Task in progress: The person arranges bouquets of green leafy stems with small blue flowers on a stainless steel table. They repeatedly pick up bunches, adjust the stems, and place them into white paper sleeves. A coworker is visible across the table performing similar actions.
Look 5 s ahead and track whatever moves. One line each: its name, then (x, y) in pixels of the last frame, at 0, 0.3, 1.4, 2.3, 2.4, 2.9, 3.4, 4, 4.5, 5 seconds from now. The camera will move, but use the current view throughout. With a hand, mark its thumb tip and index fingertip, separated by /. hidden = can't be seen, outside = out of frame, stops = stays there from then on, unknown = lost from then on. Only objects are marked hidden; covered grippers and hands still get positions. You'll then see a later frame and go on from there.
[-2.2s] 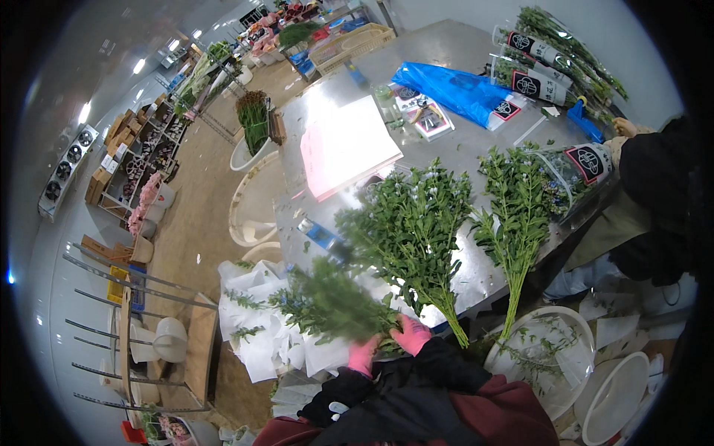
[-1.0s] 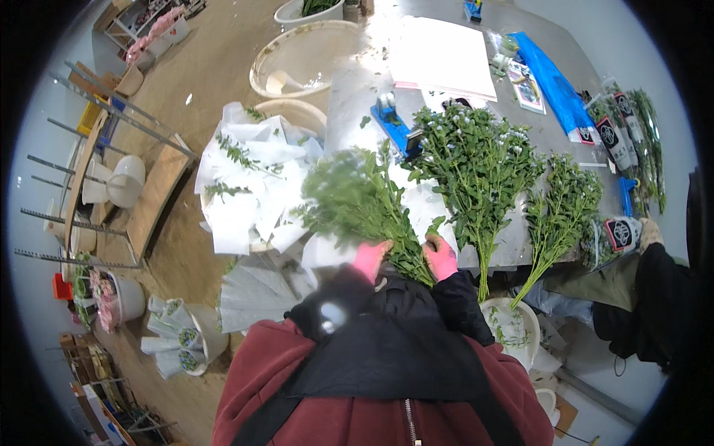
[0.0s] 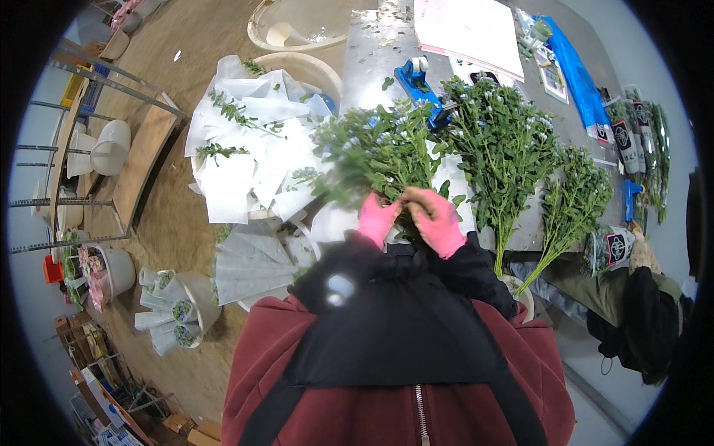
bunch of leafy stems with small blue flowers: (387, 162) (390, 155) (400, 155) (403, 153) (408, 163) (408, 163) (408, 163) (403, 150) stops
left hand: (403, 201)/(390, 190) (405, 206)/(399, 191) (415, 222)/(412, 201) (378, 198)/(377, 183) (335, 173)/(327, 157) (266, 207)/(264, 177) (266, 193)/(262, 173) (409, 177)/(410, 178) (418, 172)/(413, 176) (423, 174)/(423, 165)
right hand: (416, 205)/(411, 192) (407, 197)/(410, 178) (432, 178)/(434, 162) (424, 180)/(421, 167) (452, 170)/(449, 152) (479, 337)/(458, 346) (507, 259)/(517, 272) (437, 176)/(448, 168) (440, 175)/(445, 164) (437, 179)/(434, 165)

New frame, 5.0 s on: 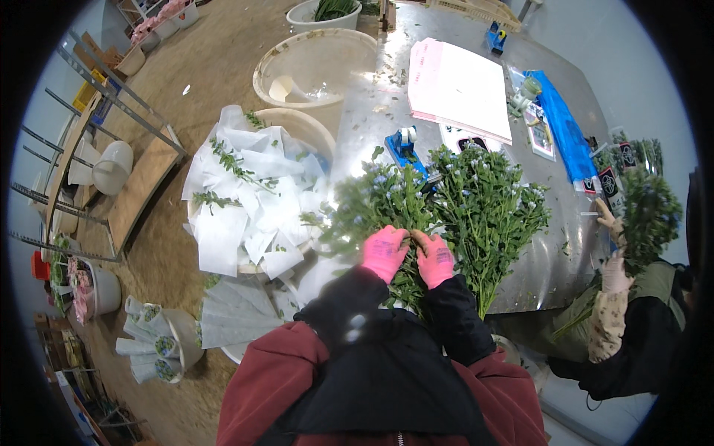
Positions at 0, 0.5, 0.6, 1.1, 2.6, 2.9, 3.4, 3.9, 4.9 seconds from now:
bunch of leafy stems with small blue flowers: (387, 217) (389, 219) (390, 217) (386, 226) (386, 226) (380, 239) (389, 226) (304, 177) (346, 224)
left hand: (406, 245)/(406, 236) (402, 246)/(397, 235) (401, 246)/(395, 235) (392, 253)/(388, 235) (345, 278)/(338, 281) (355, 278)/(348, 281) (352, 304)/(348, 289) (350, 297)/(347, 284) (368, 261)/(374, 261)
right hand: (420, 249)/(417, 235) (416, 244)/(420, 236) (417, 243)/(419, 237) (300, 284)/(291, 258) (402, 275)/(399, 270) (430, 327)/(445, 312) (415, 338)/(424, 333) (385, 283)/(384, 272) (402, 276)/(418, 254)

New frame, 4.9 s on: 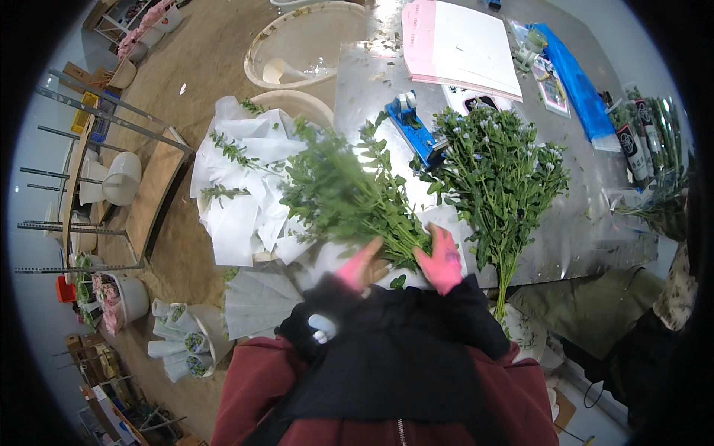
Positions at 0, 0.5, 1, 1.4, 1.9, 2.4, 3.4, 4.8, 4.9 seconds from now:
bunch of leafy stems with small blue flowers: (355, 201) (372, 208) (364, 208) (373, 207) (367, 209) (366, 209) (356, 207) (341, 210) (366, 197)
left hand: (379, 239)/(386, 238) (375, 266)/(379, 266) (379, 271)/(379, 269) (370, 263)/(377, 270) (373, 258)/(385, 262) (378, 263)/(385, 261) (374, 266)/(380, 276) stops
right hand: (416, 252)/(432, 227) (423, 235)/(431, 220) (410, 239)/(426, 211) (418, 230)/(431, 206) (422, 262)/(423, 254) (438, 235)/(437, 225) (353, 205)/(350, 197) (299, 192)/(286, 167) (293, 219)/(280, 200)

